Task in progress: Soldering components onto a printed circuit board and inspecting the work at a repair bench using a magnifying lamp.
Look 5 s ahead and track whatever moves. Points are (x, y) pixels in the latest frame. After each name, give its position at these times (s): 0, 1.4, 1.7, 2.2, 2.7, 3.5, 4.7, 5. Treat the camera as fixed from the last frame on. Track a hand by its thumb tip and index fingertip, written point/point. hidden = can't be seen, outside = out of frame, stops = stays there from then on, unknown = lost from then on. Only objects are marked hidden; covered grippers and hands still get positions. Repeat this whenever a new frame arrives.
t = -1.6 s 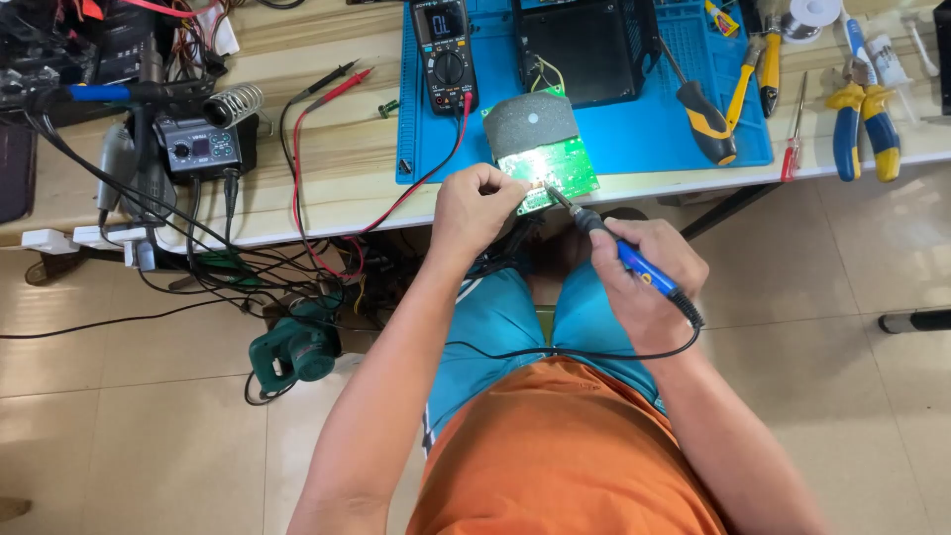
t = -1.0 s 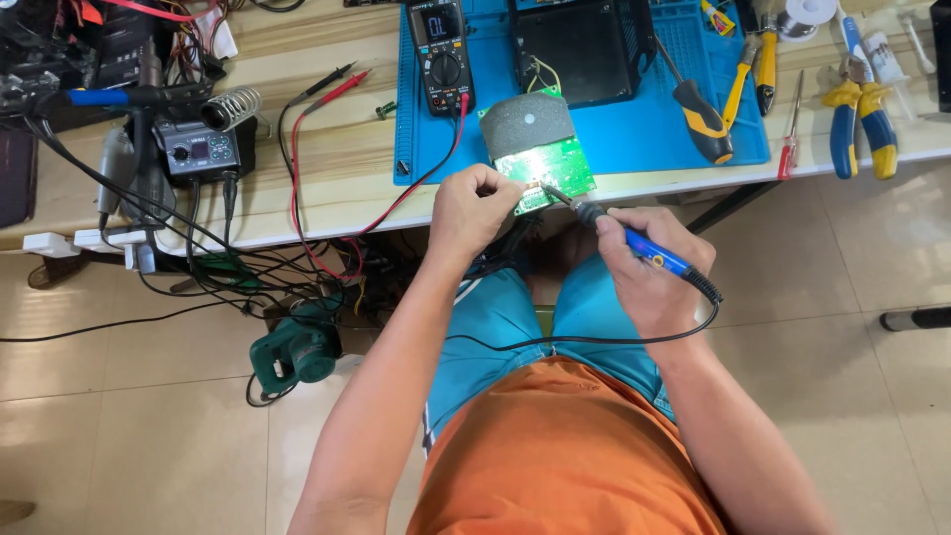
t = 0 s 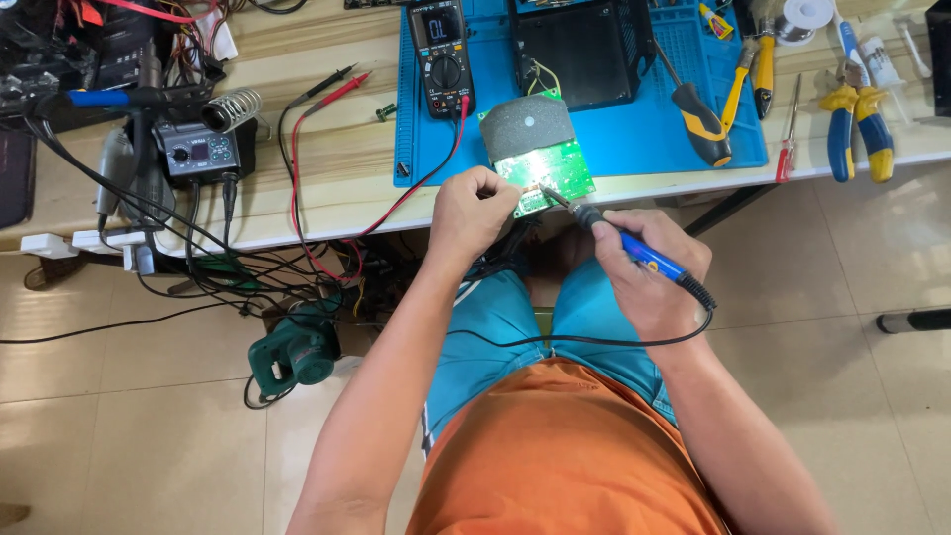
blue-handled soldering iron: (624, 242) (623, 244) (622, 245) (624, 243) (624, 240) (636, 239) (647, 237) (636, 241)
right hand: (603, 221)/(611, 217) (602, 225)/(608, 219) (601, 228)/(607, 221) (605, 224)/(610, 219) (607, 222)/(612, 217) (617, 221)/(626, 216) (635, 250)/(640, 226) (611, 244)/(620, 223)

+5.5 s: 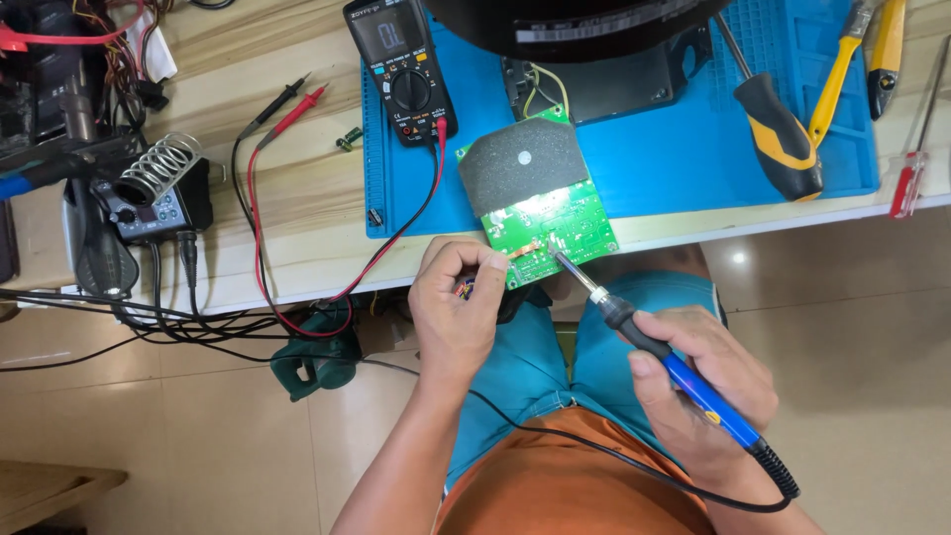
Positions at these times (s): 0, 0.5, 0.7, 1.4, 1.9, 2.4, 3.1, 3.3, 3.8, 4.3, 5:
blue-handled soldering iron: (666, 358) (653, 359) (650, 357) (653, 354) (656, 353) (641, 366) (639, 365) (642, 368) (638, 368) stops
small blue spool of desoldering wick: (467, 287) (461, 269) (460, 267) (463, 262) (463, 262) hidden hidden hidden hidden hidden hidden
left hand: (497, 259)/(500, 272) (500, 247)/(496, 265) (501, 248)/(498, 263) (501, 242)/(497, 262) (499, 237)/(499, 253) (503, 255)/(500, 256) (510, 253)/(505, 258) (509, 249)/(506, 255) (505, 252)/(503, 254) stops
right hand: (632, 358)/(640, 321) (620, 355)/(627, 321) (617, 354)/(625, 320) (620, 343)/(620, 318) (618, 335)/(619, 315) (616, 348)/(615, 325) (615, 346)/(614, 323) (615, 345)/(614, 323) (614, 351)/(612, 326) stops

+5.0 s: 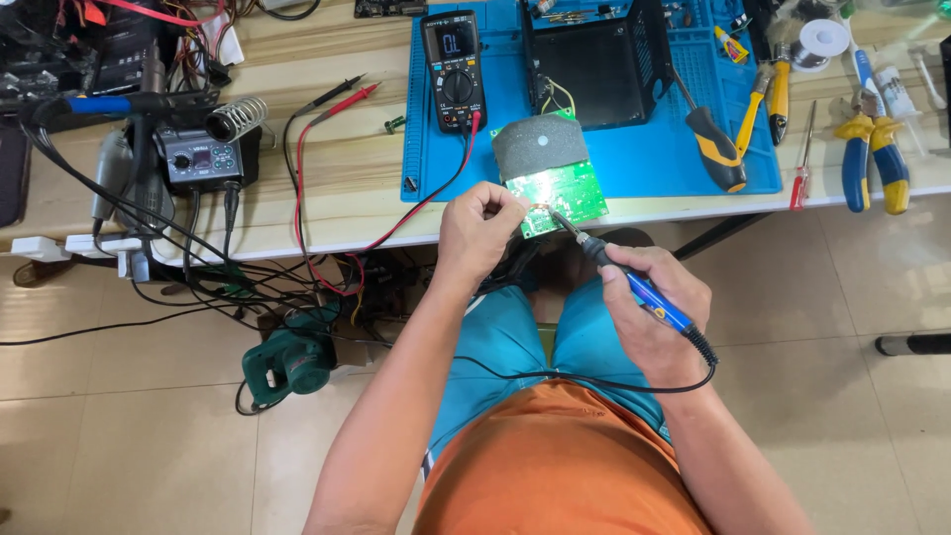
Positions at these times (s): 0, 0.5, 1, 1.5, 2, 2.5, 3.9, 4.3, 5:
blue-handled soldering iron: (629, 278) (627, 278) (631, 278) (629, 278) (630, 278) (636, 272) (645, 261) stops
right hand: (611, 266)/(609, 249) (610, 266)/(609, 251) (611, 264)/(609, 249) (610, 264)/(608, 249) (613, 264)/(611, 249) (615, 261)/(614, 248) (621, 248)/(618, 233) stops

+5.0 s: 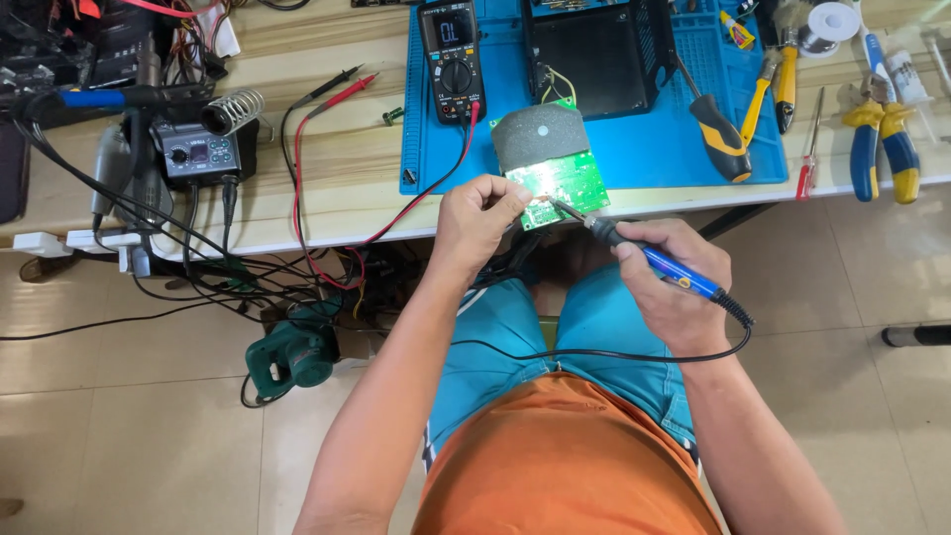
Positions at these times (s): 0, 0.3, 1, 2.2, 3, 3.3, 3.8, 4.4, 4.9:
blue-handled soldering iron: (646, 254) (647, 252) (690, 233) (632, 205) (630, 206) (630, 207) (630, 208) (649, 201) (568, 260)
small blue spool of desoldering wick: hidden hidden (481, 192) (345, 174) stops
left hand: (526, 192)/(524, 198) (523, 190)/(522, 198) (489, 163)/(492, 168) (518, 189)/(502, 162) (523, 194)/(504, 173) (523, 194)/(504, 172) (522, 187)/(505, 162) (515, 191)/(496, 162) (554, 330)/(546, 291)
right hand: (624, 239)/(624, 227) (623, 234)/(622, 224) (675, 223)/(685, 198) (596, 210)/(618, 187) (594, 209)/(613, 190) (592, 210)/(612, 191) (593, 209)/(613, 189) (620, 198)/(634, 181) (562, 291)/(547, 253)

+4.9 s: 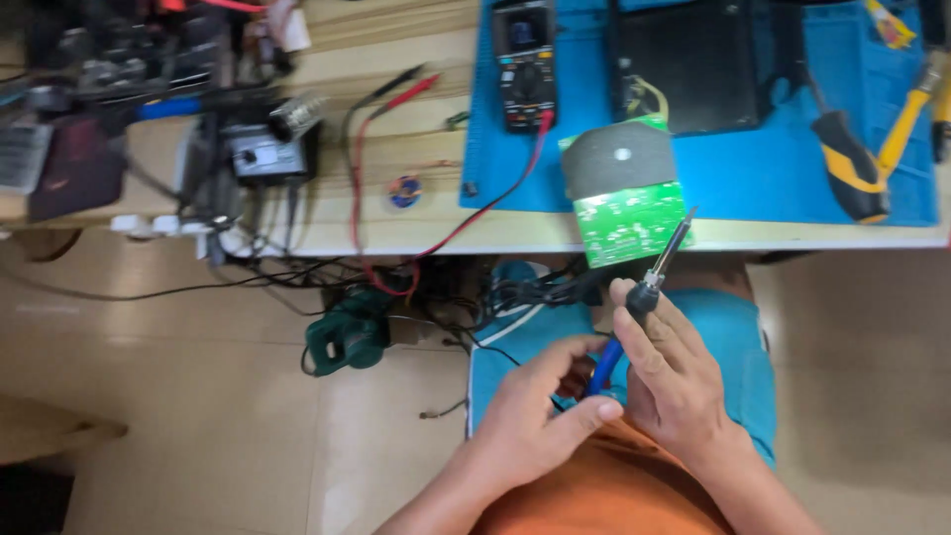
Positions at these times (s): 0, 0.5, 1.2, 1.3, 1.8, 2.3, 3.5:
blue-handled soldering iron: (637, 309) (340, 276) (250, 189) (242, 185) (224, 150) (261, 144) (262, 152)
left hand: (616, 400)/(609, 344) (307, 353)/(291, 313) (211, 229)/(216, 215) (197, 226)/(206, 211) (196, 170)/(180, 170) (241, 168)/(232, 171) (435, 169)/(427, 170)
right hand: (628, 352)/(617, 316) (589, 458)/(566, 425) (606, 476)/(576, 436) (605, 474)/(579, 441) (595, 474)/(574, 440) (595, 485)/(566, 435) (648, 454)/(625, 423)

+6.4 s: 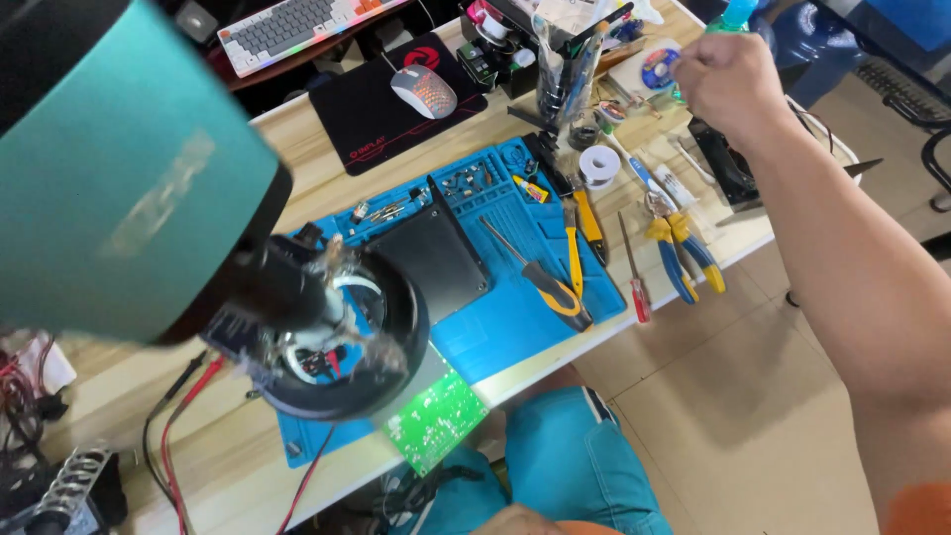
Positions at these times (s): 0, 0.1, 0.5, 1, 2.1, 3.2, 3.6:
small blue spool of desoldering wick: (660, 68) (666, 111) (558, 474) (464, 467) outside outside outside
right hand: (682, 63)/(677, 83) (694, 123)/(690, 141) (575, 470)/(570, 462) outside/(515, 493) outside (721, 237)/(708, 229) (699, 205)/(682, 200)

